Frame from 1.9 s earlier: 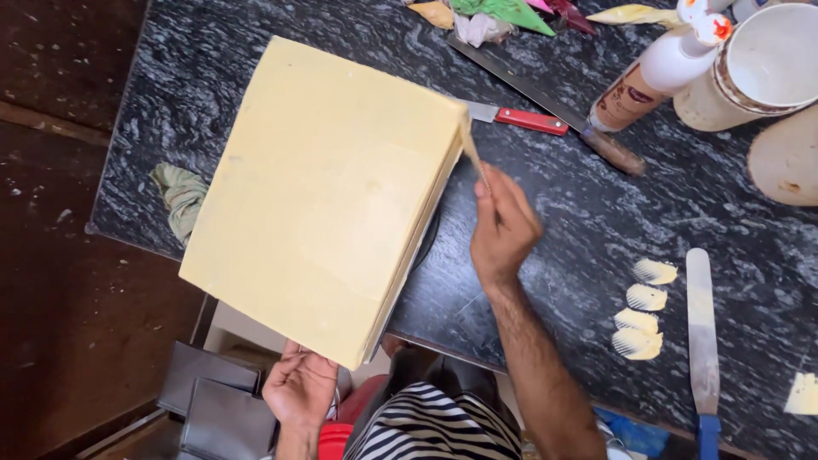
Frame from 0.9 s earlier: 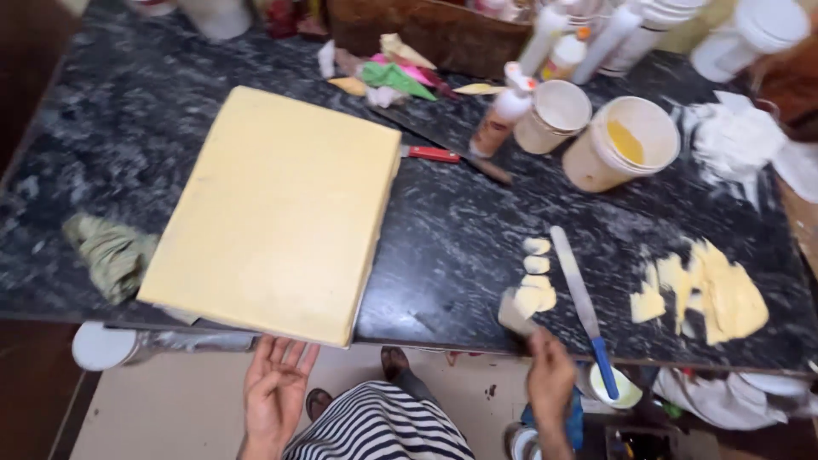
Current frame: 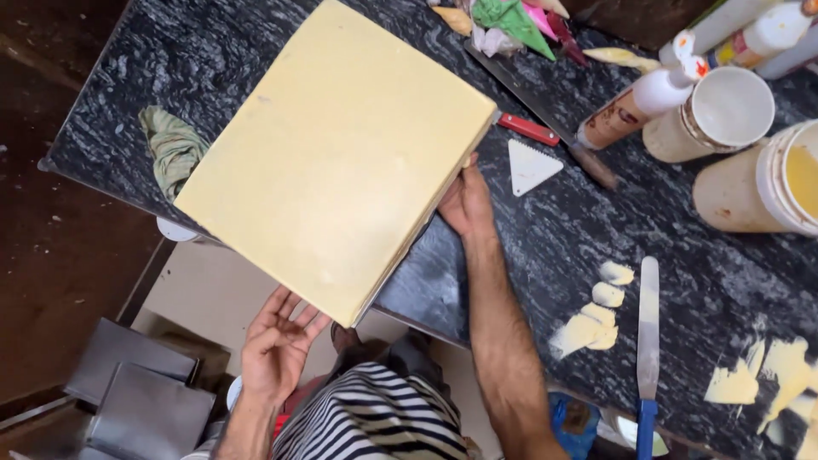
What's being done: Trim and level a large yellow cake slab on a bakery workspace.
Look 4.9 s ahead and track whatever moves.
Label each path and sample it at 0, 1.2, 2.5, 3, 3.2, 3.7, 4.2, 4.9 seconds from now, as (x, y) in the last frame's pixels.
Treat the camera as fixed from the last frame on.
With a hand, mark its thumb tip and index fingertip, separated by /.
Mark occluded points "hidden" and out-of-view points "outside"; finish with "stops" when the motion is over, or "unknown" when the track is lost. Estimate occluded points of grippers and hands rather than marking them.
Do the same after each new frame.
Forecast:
large yellow frosted cake slab: (337, 160) (313, 169) (334, 178) (315, 189) (322, 184) (333, 196) (341, 190) (343, 194)
left hand: (291, 335)/(300, 279) (233, 324)/(240, 280) (302, 348)/(327, 291) (284, 354)/(303, 307) (270, 352)/(284, 304) (249, 351)/(266, 300) (257, 341)/(276, 291) (302, 356)/(309, 297)
right hand: (475, 154)/(446, 146) (579, 378)/(635, 390) (408, 274)/(400, 272) (504, 358)/(525, 343) (605, 381)/(660, 435) (544, 354)/(582, 353) (503, 165)/(473, 152) (420, 251)/(398, 242)

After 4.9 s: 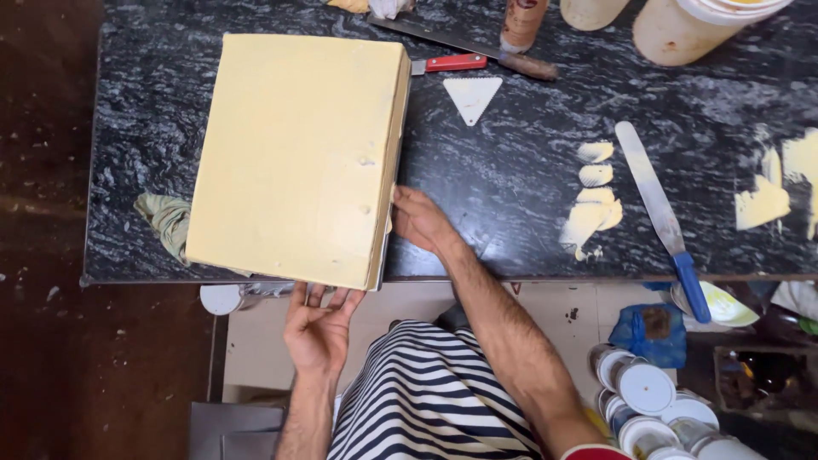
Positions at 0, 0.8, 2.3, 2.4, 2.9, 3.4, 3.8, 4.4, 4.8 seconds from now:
large yellow frosted cake slab: (300, 161) (286, 175) (294, 159) (289, 159) (290, 155) (303, 167) (306, 167) (303, 166) (279, 157)
left hand: (323, 308)/(313, 263) (304, 330)/(282, 286) (319, 308)/(317, 263) (323, 307)/(320, 261) (370, 291)/(360, 250) (326, 314)/(311, 271) (324, 329)/(314, 288) (343, 334)/(330, 286) (367, 331)/(356, 282)
right hand: (394, 188)/(374, 190) (562, 238)/(626, 222) (421, 158)/(408, 157) (408, 185)/(400, 185) (460, 271)/(464, 249) (517, 264)/(534, 230) (426, 200)/(452, 140) (403, 245)/(410, 186) (510, 283)/(520, 228)

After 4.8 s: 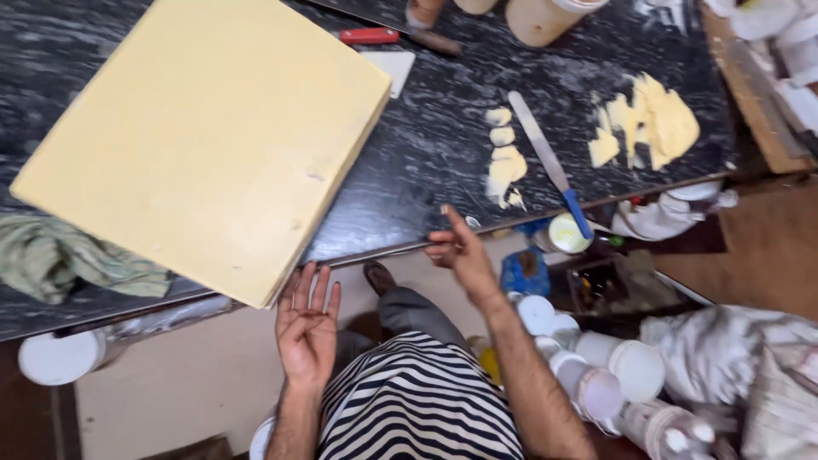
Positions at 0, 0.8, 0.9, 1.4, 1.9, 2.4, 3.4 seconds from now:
large yellow frosted cake slab: (208, 138) (230, 138) stops
blue-handled palette knife: (551, 164) (579, 170) (601, 159) (542, 195) (635, 185) (639, 195) (545, 215)
left hand: (320, 317)/(303, 270) (409, 264)/(385, 217) (396, 263)/(371, 218) (394, 262)/(369, 219) (396, 261)/(371, 216) (375, 252)/(361, 219) (400, 263)/(374, 216)
right hand: (444, 260)/(448, 211) (584, 236)/(584, 201) (597, 220)/(599, 194) (546, 245)/(545, 222) (601, 239)/(607, 210) (599, 257)/(603, 232) (537, 259)/(540, 237)

